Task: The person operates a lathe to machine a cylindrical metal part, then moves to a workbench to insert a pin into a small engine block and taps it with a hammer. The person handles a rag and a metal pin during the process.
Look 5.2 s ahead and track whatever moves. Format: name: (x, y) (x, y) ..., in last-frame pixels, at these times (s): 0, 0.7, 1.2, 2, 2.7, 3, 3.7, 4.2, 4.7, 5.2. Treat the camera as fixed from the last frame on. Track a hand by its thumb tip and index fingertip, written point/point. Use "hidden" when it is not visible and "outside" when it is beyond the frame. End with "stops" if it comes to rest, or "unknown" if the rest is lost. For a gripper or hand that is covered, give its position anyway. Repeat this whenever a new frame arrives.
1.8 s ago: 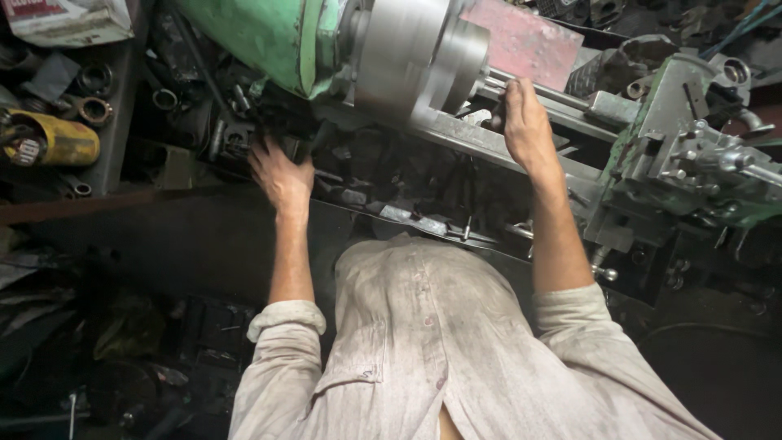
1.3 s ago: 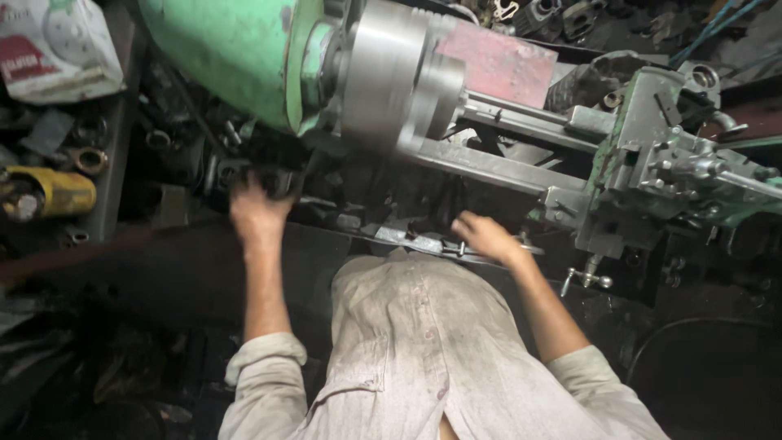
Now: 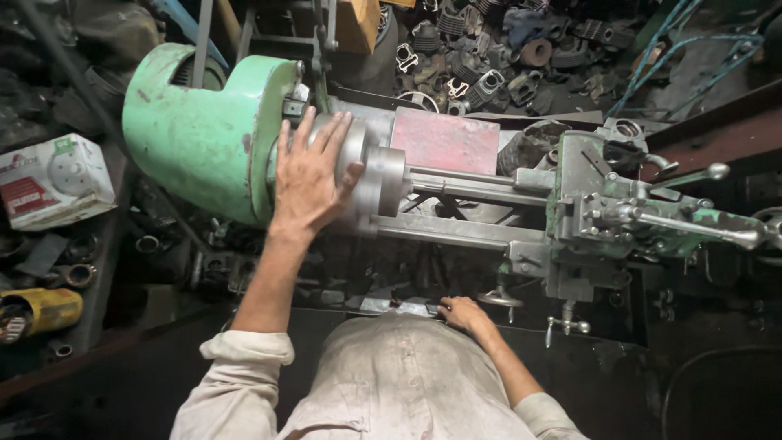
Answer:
steel lathe chuck: (360, 175) (368, 168) (361, 170) (350, 169) (348, 173) (348, 159) (335, 137) (330, 133) stops
T-handle chuck key: (442, 308) (427, 265) (433, 248) (441, 202) (410, 180) (405, 180) (374, 162) (380, 140) (378, 141) (380, 133)
left hand: (363, 165)/(345, 114) (366, 134)/(343, 101) (373, 125)/(349, 98) (351, 97)/(345, 108) (328, 98)/(330, 101) (310, 129)/(305, 115) (373, 163)/(360, 143) (360, 157)/(347, 143) (359, 154)/(347, 145) (367, 154)/(351, 142)
right hand: (427, 303)/(433, 296) (429, 251)/(433, 259) (447, 237)/(444, 245) (444, 212)/(453, 201) (416, 199)/(425, 181) (414, 196)/(417, 179) (382, 170)/(368, 134) (469, 89)/(468, 77) (486, 133)/(480, 125) (471, 130)/(471, 122)

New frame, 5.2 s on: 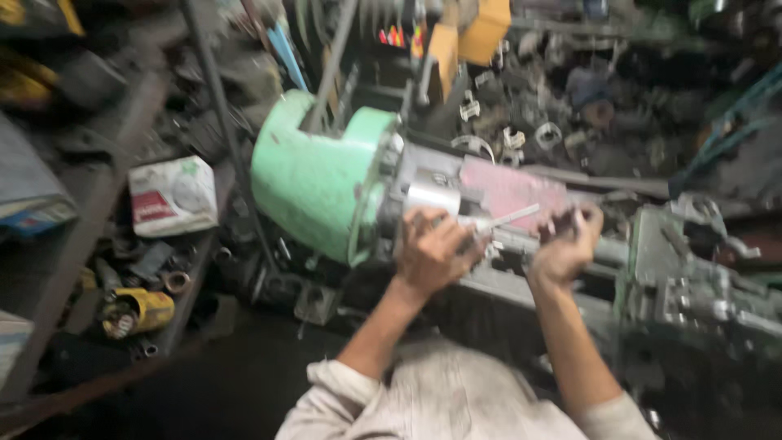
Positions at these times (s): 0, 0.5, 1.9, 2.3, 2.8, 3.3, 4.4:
steel lathe chuck: (436, 202) (432, 208) (489, 250) (489, 250) (489, 250) hidden hidden
T-handle chuck key: (501, 220) (489, 213) (462, 359) (462, 359) hidden hidden hidden
thin metal pin (engine valve): hidden (529, 152) (600, 394) outside outside outside outside
small cylindrical metal sleeve (valve guide): hidden hidden (587, 384) (513, 436) outside outside outside
left hand: (486, 239)/(475, 227) (477, 246)/(480, 231) (568, 395)/(565, 374) (513, 437)/(509, 416) outside outside outside
right hand: (580, 219)/(580, 212) (552, 137)/(552, 130) (609, 403)/(603, 388) outside outside outside outside

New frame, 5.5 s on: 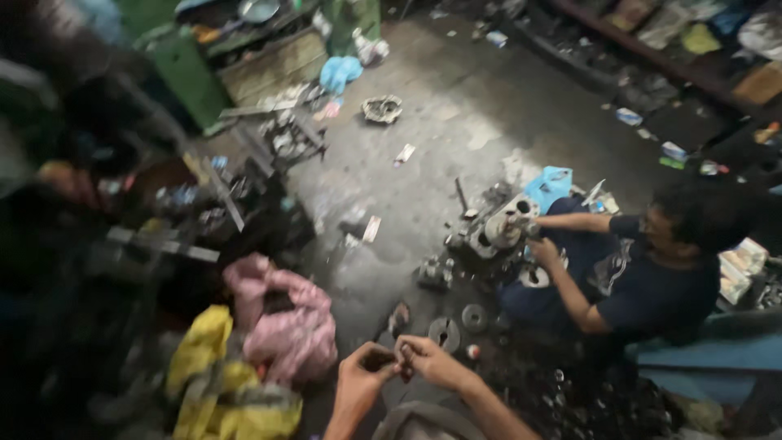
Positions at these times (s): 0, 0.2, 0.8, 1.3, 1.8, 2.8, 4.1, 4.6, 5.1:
thin metal pin (engine valve): (416, 318) (392, 263) (397, 112) hidden hidden hidden hidden hidden hidden
small cylindrical metal sleeve (valve guide): (390, 313) (370, 263) hidden hidden hidden hidden hidden hidden hidden
left hand: (396, 368)/(393, 360) (378, 264)/(372, 251) (386, 120)/(387, 117) outside outside outside outside outside outside
right hand: (401, 348)/(402, 362) (406, 266)/(403, 274) (400, 115)/(398, 118) (428, 22)/(435, 19) outside outside outside outside outside

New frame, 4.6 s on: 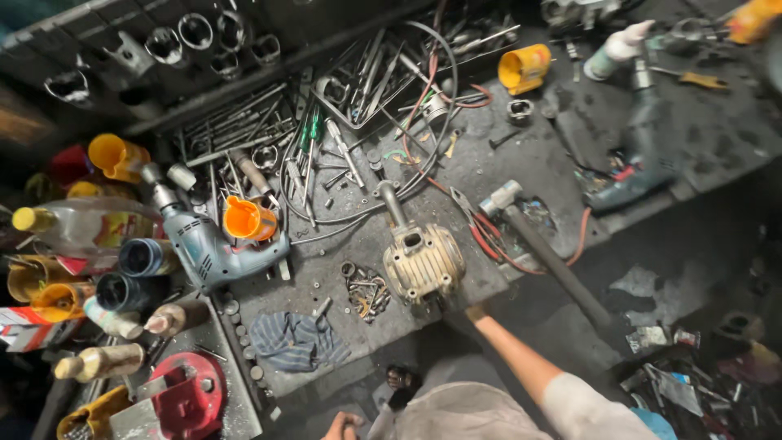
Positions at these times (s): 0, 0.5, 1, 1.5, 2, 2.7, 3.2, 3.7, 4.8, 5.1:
thin metal pin (engine valve): hidden hidden (511, 386) hidden hidden hidden hidden outside (448, 396) (445, 411)
small cylindrical metal sleeve (valve guide): hidden hidden hidden hidden hidden hidden hidden hidden (419, 386) (419, 407)
pink rag: hidden (424, 412) (352, 421) (410, 413) outside (400, 422) outside (246, 355) (299, 330) (299, 330)
left hand: (361, 396)/(358, 404) (432, 377)/(429, 373) (369, 432)/(383, 418) (440, 417)/(441, 402) (429, 420)/(414, 414) (409, 399)/(412, 402) (406, 416)/(415, 422) (277, 335)/(288, 334) (417, 398)/(419, 383) (419, 412)/(419, 397)
right hand: (450, 285)/(458, 281) outside/(431, 434) (506, 432)/(498, 414) (455, 434)/outside (449, 426)/outside outside (453, 426)/outside outside (482, 398)/(478, 409) (480, 408)/(475, 416)

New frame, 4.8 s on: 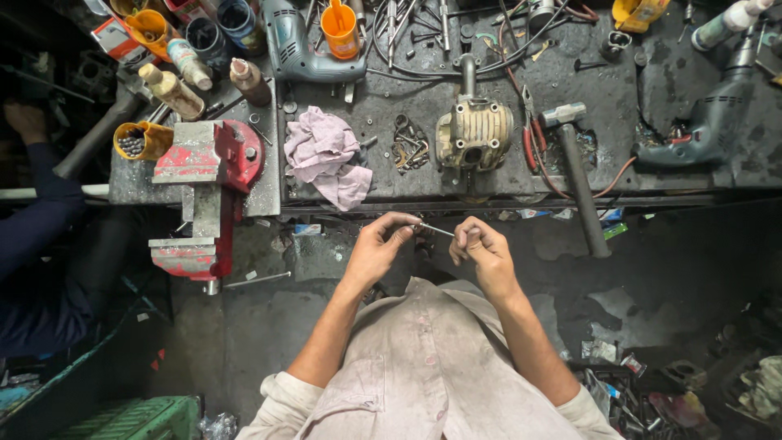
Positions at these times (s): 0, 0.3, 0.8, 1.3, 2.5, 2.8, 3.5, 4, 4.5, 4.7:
thin metal pin (engine valve): (440, 231) (434, 238) (427, 245) (415, 249) (469, 163) (515, 135) (513, 117) (495, 103) (483, 102) (479, 98)
small cylindrical metal sleeve (valve guide): (417, 224) (413, 231) (400, 238) (404, 240) hidden hidden (482, 121) (466, 100) (461, 92) (456, 80)
left hand: (411, 231)/(417, 222) (411, 234)/(417, 223) (408, 245)/(409, 230) (409, 244)/(399, 210) (457, 159)/(452, 139) (478, 164)/(485, 160) (483, 125)/(485, 117) (475, 109)/(474, 93) (465, 100)/(453, 75) (462, 77)/(454, 55)
right hand: (472, 228)/(461, 245) (466, 237)/(456, 252) (456, 245)/(449, 260) (430, 261)/(424, 268) (458, 175)/(462, 167) (527, 155)/(522, 154) (553, 98)/(540, 122) (527, 91)/(522, 116) (508, 106)/(500, 120) (504, 107)/(496, 120)

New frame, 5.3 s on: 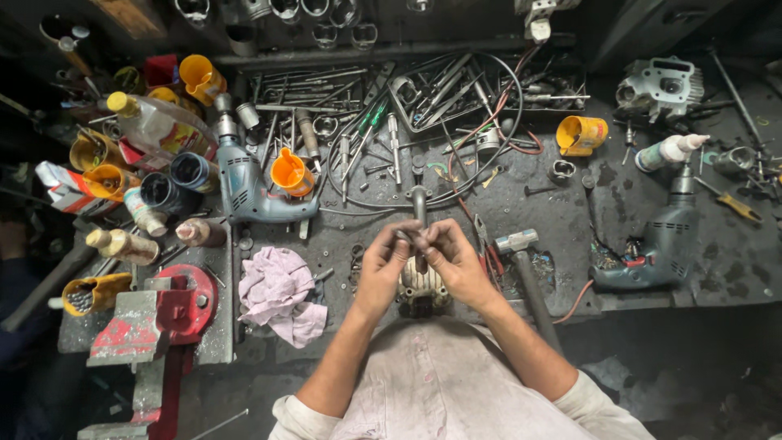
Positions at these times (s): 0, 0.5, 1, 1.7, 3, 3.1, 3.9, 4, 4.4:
thin metal pin (engine valve): (415, 242) (466, 205) (506, 175) (524, 177) stops
small cylindrical metal sleeve (valve guide): (402, 236) (396, 246) (390, 256) (425, 255) (433, 248) (434, 247) hidden hidden hidden
left hand: (406, 239)/(416, 226) (422, 241)/(429, 212) (391, 259)/(392, 246) (417, 265)/(414, 249) (435, 253)/(429, 247) (437, 248)/(433, 242) (432, 261)/(431, 260) (429, 261)/(428, 259) (424, 258)/(425, 252)
right hand: (425, 251)/(429, 239) (432, 231)/(433, 218) (510, 176)/(506, 171) (434, 246)/(426, 230) (499, 240)/(498, 227) (500, 238)/(498, 225) (507, 231)/(502, 223) (508, 235)/(503, 227) (499, 246)/(493, 241)

